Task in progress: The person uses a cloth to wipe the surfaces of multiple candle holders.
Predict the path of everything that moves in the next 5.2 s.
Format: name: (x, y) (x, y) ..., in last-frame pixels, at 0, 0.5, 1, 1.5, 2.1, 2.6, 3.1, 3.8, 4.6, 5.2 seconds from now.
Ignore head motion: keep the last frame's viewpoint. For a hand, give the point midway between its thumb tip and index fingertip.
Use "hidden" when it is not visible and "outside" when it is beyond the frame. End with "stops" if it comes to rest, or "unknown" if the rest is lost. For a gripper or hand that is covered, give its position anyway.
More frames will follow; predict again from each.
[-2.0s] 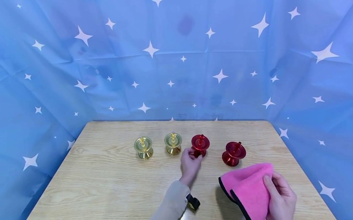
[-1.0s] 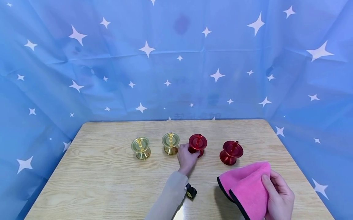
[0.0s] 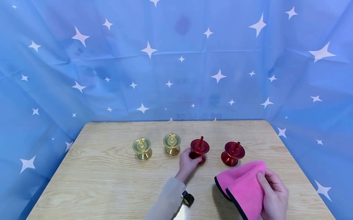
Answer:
red candle holder: (199, 150) (201, 153) (199, 153) (202, 155) (205, 157) (204, 155) (204, 155) (206, 157) (207, 160) (205, 157)
pink cloth with black trim: (244, 187) (235, 182) (231, 178) (226, 171) (223, 170) (223, 169) (221, 169) (221, 163) (225, 158) (224, 167)
left hand: (204, 155) (206, 158) (205, 159) (206, 161) (207, 163) (207, 161) (209, 160) (208, 164) stops
right hand: (263, 169) (253, 162) (246, 157) (242, 152) (231, 147) (222, 147) (220, 150) (226, 144) (228, 143) (223, 149)

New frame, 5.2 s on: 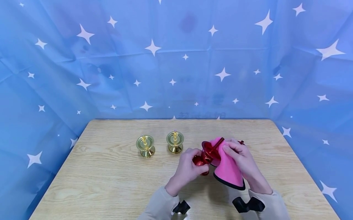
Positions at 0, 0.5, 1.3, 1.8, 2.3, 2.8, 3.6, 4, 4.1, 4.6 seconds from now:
red candle holder: (208, 156) (208, 155) (203, 152) (204, 156) (201, 153) (202, 152) (213, 162) (207, 156) (205, 155) (205, 150)
pink cloth with black trim: (227, 166) (231, 156) (226, 172) (223, 167) (222, 170) (212, 176) (223, 162) (227, 167) (226, 167) (219, 169)
left hand: (210, 163) (210, 162) (205, 158) (206, 161) (204, 159) (204, 156) (213, 168) (209, 162) (208, 160) (211, 155)
right hand: (226, 148) (240, 140) (223, 155) (224, 153) (222, 155) (218, 155) (226, 146) (226, 149) (228, 151) (225, 148)

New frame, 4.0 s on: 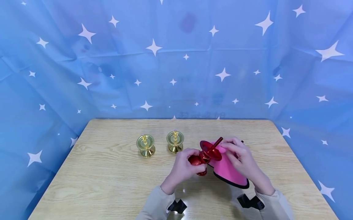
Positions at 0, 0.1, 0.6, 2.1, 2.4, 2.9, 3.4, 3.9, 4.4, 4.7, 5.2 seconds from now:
red candle holder: (207, 155) (205, 154) (205, 149) (207, 146) (207, 145) (209, 146) (210, 147) (212, 147) (215, 147) (217, 146) (219, 145)
pink cloth with black trim: (227, 166) (226, 167) (219, 169) (214, 172) (213, 172) (214, 173) (215, 173) (216, 172) (218, 172) (218, 170) (218, 168)
left hand: (209, 162) (208, 160) (211, 155) (213, 152) (213, 150) (212, 149) (211, 152) (213, 154) (216, 157) (218, 156) (212, 153)

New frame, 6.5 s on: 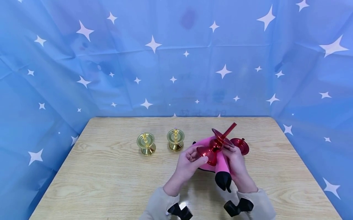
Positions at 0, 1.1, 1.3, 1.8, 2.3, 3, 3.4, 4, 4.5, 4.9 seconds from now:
red candle holder: (216, 145) (204, 137) (205, 136) (203, 133) (200, 132) (198, 137) (200, 138) (201, 141) stops
pink cloth with black trim: hidden (213, 171) (212, 169) (211, 182) (209, 175) (209, 173) (209, 173) stops
left hand: (211, 153) (201, 148) (202, 147) (201, 144) (199, 143) (201, 146) (202, 147) (206, 147) stops

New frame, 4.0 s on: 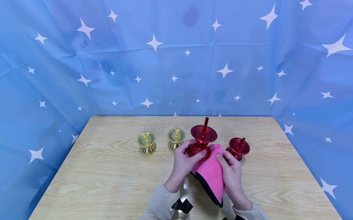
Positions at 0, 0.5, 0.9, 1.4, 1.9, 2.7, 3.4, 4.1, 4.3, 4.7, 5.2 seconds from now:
pink cloth with black trim: (211, 172) (212, 172) (213, 172) (218, 172) (227, 173) (239, 175) stops
right hand: (221, 153) (221, 152) (222, 152) (232, 153) (244, 155) (257, 157) stops

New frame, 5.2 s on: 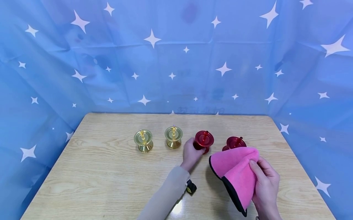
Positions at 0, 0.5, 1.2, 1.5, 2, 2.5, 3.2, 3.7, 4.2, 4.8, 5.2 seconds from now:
left hand: (206, 146) (196, 150) (179, 144) (178, 142) (178, 142) (179, 142) (181, 142) (182, 141) stops
right hand: (255, 156) (254, 156) (253, 156) (254, 156) (254, 156) (254, 156) (253, 155) (252, 156) (252, 155) (252, 155) (246, 154)

